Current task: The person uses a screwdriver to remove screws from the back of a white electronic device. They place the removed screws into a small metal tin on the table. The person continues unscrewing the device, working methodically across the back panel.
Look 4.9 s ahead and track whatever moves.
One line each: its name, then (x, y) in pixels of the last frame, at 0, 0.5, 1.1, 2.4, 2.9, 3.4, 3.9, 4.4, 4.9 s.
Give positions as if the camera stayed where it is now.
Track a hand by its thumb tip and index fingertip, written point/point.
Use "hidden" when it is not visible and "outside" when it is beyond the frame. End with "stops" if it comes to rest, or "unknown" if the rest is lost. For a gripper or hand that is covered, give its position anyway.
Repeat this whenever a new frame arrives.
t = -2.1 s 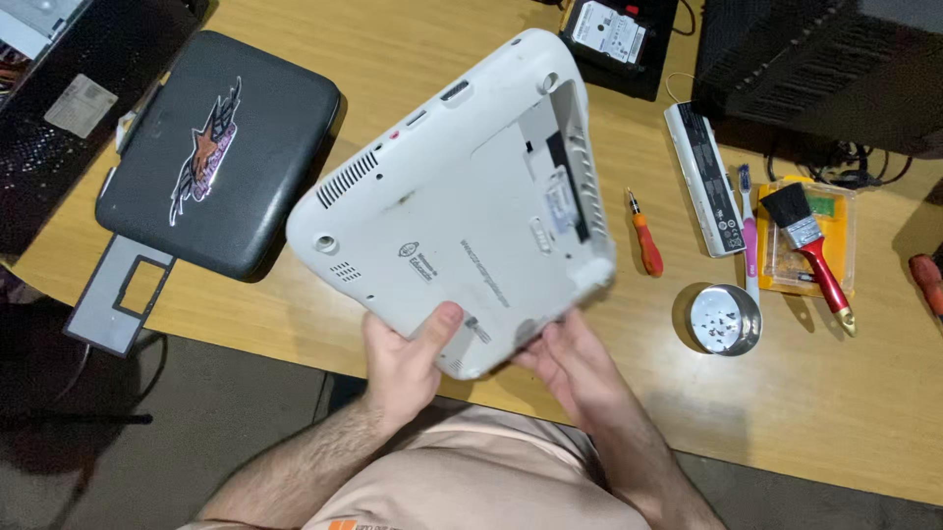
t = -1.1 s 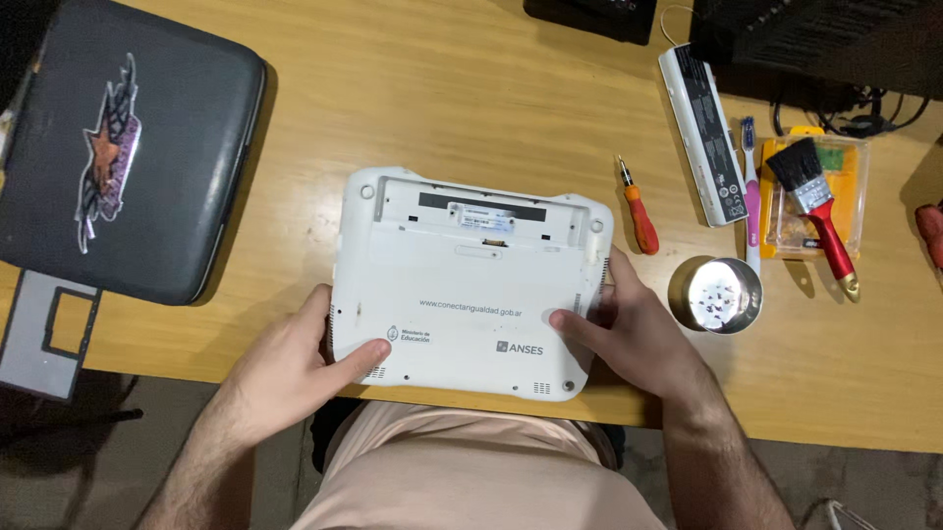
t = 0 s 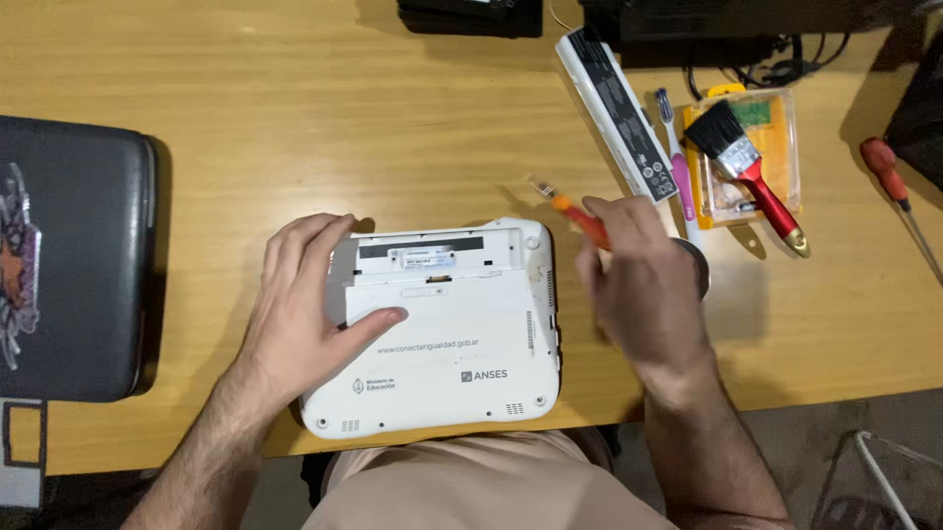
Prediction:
white netbook: (429, 330) (456, 344) (451, 369) (437, 339) stops
small orange screwdriver: (578, 216) (688, 288) (634, 246) (499, 158) (484, 172) (510, 153) (517, 159) (504, 182) (500, 189)
small round metal tin: (684, 269) (666, 280) (617, 235) (450, 205) (450, 206) (434, 173) stops
left hand: (400, 314)/(351, 217) (410, 298)/(397, 234) (408, 279)/(407, 266) (427, 252)/(419, 127) (429, 251)/(420, 132) (430, 216)/(418, 155) (417, 201)/(413, 203) (417, 207)/(407, 215) (418, 207)/(408, 214)
right hand: (578, 236)/(583, 199) (626, 318)/(699, 257) (582, 268)/(608, 236) (463, 155)/(473, 148) (450, 162)/(455, 160) (503, 128)/(505, 130) (505, 129)/(510, 130) (455, 186)/(488, 155) (452, 195)/(485, 163)

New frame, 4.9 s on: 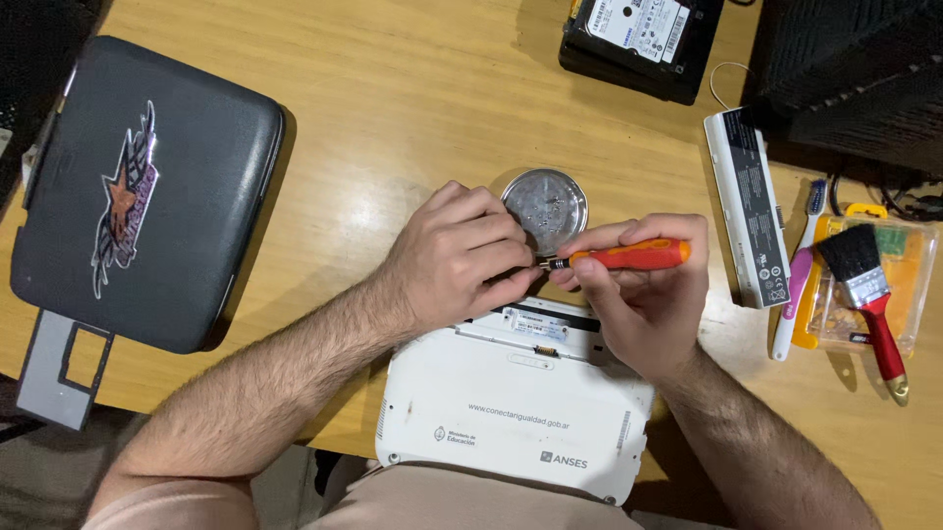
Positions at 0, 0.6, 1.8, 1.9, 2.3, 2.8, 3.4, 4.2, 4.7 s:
small orange screwdriver: (619, 258) (617, 267) (539, 302) (539, 301) (538, 300) (538, 300) (542, 303) (560, 318) (557, 318)
left hand: (542, 261)/(526, 263) (543, 266)/(526, 259) (472, 316)/(500, 266) (476, 315)/(499, 265) (476, 310)/(499, 268) (475, 310)/(497, 270) (476, 312)/(493, 278) (489, 303)/(487, 296) (491, 305)/(489, 298)
right hand: (583, 261)/(629, 241) (577, 270)/(626, 252) (509, 307)/(535, 288) (508, 308)/(534, 292) (508, 309)/(534, 290) (506, 305)/(536, 290) (510, 306)/(542, 290) (523, 317)/(553, 305) (520, 319)/(546, 304)

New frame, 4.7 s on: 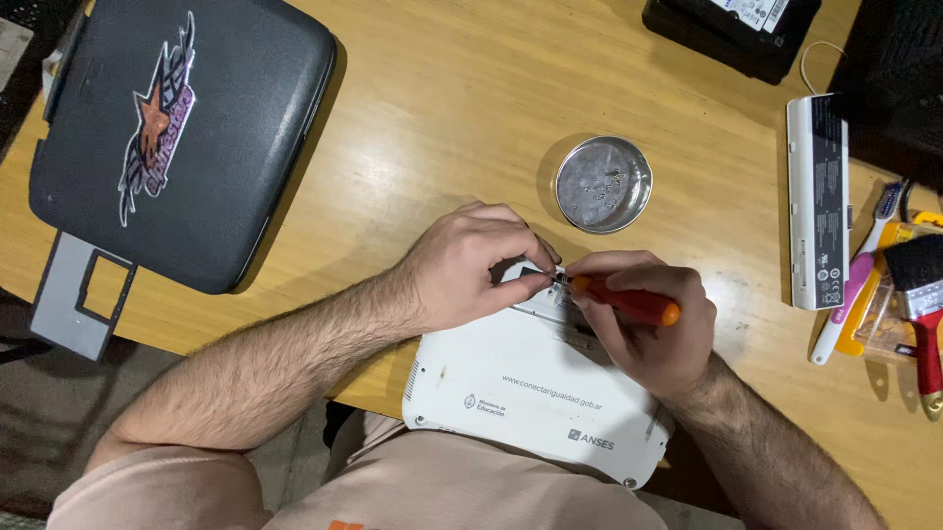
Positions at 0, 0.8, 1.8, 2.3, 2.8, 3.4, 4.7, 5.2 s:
small orange screwdriver: (619, 297) (593, 299) (568, 296) (565, 291) stops
left hand: (546, 276)/(545, 269) (529, 288)/(536, 255) (542, 339)/(536, 276) stops
right hand: (576, 294)/(611, 282) (565, 285)/(589, 282) (557, 294)/(548, 267) (578, 305)/(550, 301) (552, 304)/(540, 301) (559, 295)/(562, 300) (550, 298)/(568, 289) (561, 294)/(572, 286)

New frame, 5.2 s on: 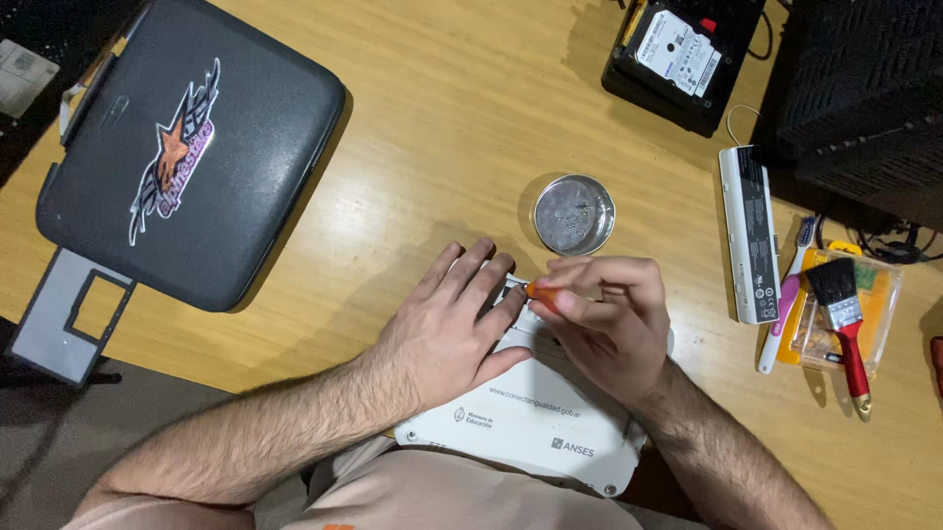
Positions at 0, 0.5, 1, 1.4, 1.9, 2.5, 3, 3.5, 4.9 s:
small orange screwdriver: (545, 296) (542, 294) (656, 263) (660, 238) (634, 239) (625, 239) (697, 267) (698, 341) (687, 363)
left hand: (533, 349)/(521, 290) (533, 348)/(522, 288) (532, 346)/(524, 291) (556, 264)/(551, 216) (566, 268)/(585, 160) (563, 267)/(581, 174) (563, 255)/(586, 171) (627, 406)/(615, 343) (616, 345)/(602, 344)
right hand: (543, 303)/(554, 292) (541, 301)/(551, 290) (643, 266)/(718, 219) (654, 240)/(687, 214) (623, 238)/(639, 224) (614, 239)/(627, 226) (706, 264)/(721, 249) (683, 342)/(712, 329) (653, 363)/(729, 363)

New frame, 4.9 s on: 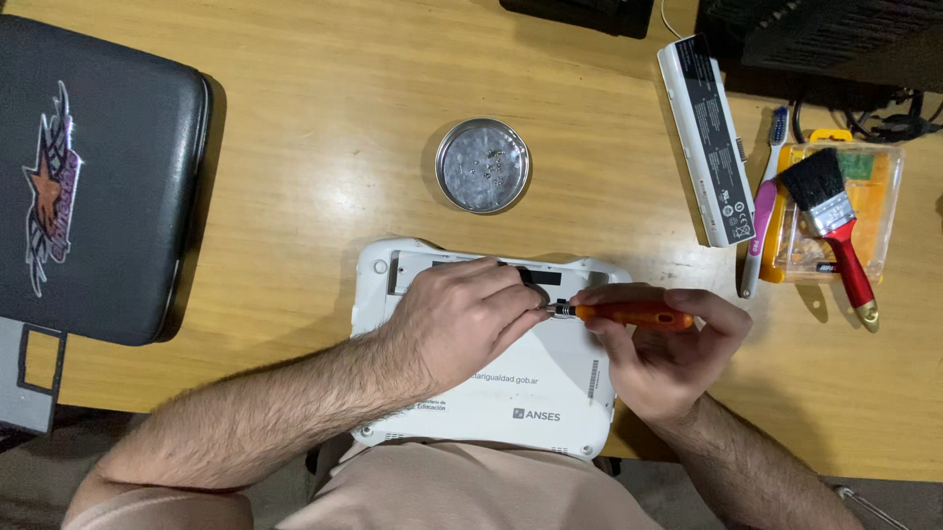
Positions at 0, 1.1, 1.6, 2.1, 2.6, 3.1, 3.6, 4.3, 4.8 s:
small orange screwdriver: (622, 314) (599, 299) (594, 300) (581, 300) (585, 301) (579, 302) stops
left hand: (546, 306)/(535, 306) (560, 363)/(546, 287) (560, 364)/(544, 283) (558, 366)/(536, 289) (557, 364)/(537, 284) (555, 360)/(529, 297) (555, 361)/(538, 287) (555, 359)/(536, 291) (556, 361)/(543, 282)
right hand: (588, 319)/(665, 306) (570, 293)/(617, 290) (577, 297)/(603, 320) (584, 298)/(588, 318) (579, 300)/(588, 319) (568, 303)/(582, 327) (575, 306)/(589, 326) (578, 294)/(583, 303) (566, 305)/(558, 295)

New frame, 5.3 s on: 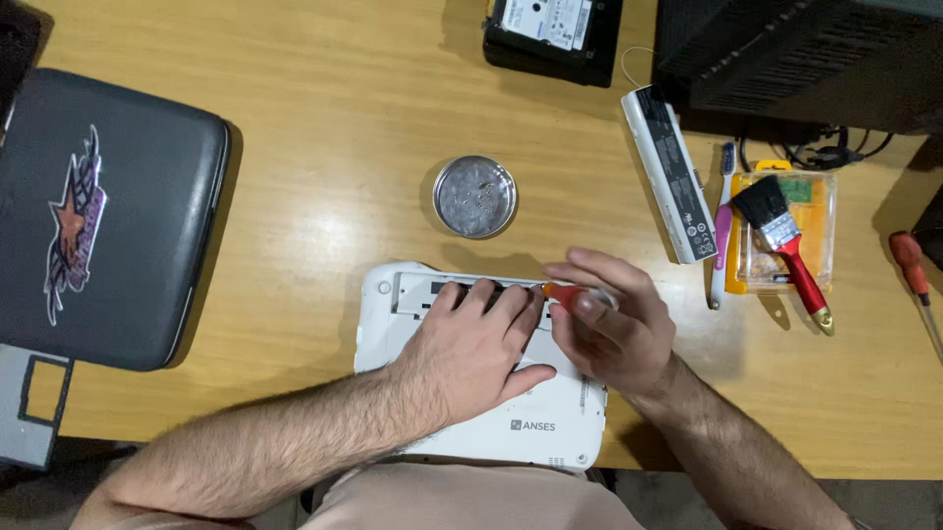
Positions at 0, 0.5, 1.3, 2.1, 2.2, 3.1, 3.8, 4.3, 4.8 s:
small orange screwdriver: (569, 296) (569, 296) (572, 291) (572, 293) (572, 291) (569, 294) (567, 295) (580, 293) (584, 247)
left hand: (553, 368)/(540, 293) (556, 368)/(543, 297) (554, 373)/(543, 298) (551, 369)/(543, 297) (552, 370)/(543, 297) (552, 369)/(540, 298) (551, 369)/(542, 298) (548, 371)/(534, 308) (513, 316)/(481, 256)
right hand: (551, 304)/(563, 292) (559, 298)/(565, 300) (565, 302)/(585, 299) (566, 299)/(579, 303) (564, 301)/(587, 295) (565, 297)/(590, 294) (558, 299)/(578, 291) (556, 302)/(581, 279) (572, 257)/(611, 216)

